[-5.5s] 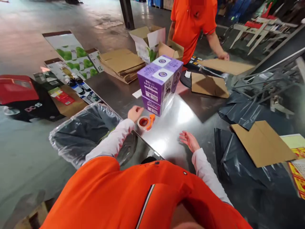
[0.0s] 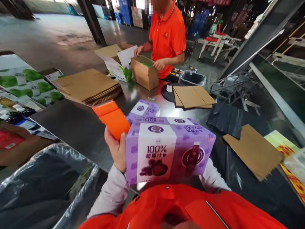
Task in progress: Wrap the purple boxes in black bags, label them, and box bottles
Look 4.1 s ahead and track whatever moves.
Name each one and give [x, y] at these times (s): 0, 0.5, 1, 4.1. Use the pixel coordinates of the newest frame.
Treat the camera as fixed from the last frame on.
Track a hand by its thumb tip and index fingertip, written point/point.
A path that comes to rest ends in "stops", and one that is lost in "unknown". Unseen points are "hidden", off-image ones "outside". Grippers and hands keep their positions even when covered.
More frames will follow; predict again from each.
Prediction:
purple grape juice box: hidden hidden [191, 192] [193, 179]

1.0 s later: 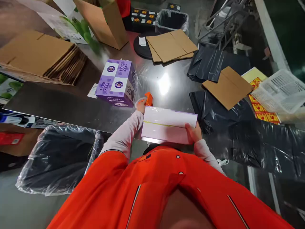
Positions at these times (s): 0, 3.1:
purple grape juice box: [169, 125] [169, 116]
right hand: [186, 121]/[189, 119] [196, 120]/[197, 120]

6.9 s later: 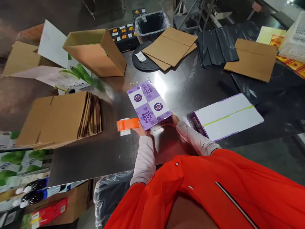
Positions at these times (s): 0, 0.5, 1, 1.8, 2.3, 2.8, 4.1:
orange tape dispenser: [129, 125] [119, 108] [106, 85] [96, 124] [108, 143] [127, 149] [137, 111]
purple grape juice box: [150, 106] [150, 126] [150, 102] [153, 105] [147, 108] [157, 101] [165, 98]

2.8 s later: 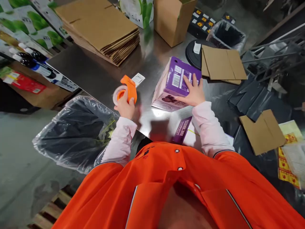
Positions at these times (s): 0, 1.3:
orange tape dispenser: [125, 92] [155, 81]
purple grape juice box: [176, 85] [183, 90]
left hand: [131, 99]/[125, 89] [151, 86]/[154, 82]
right hand: [171, 97]/[181, 76] [195, 104]/[206, 87]

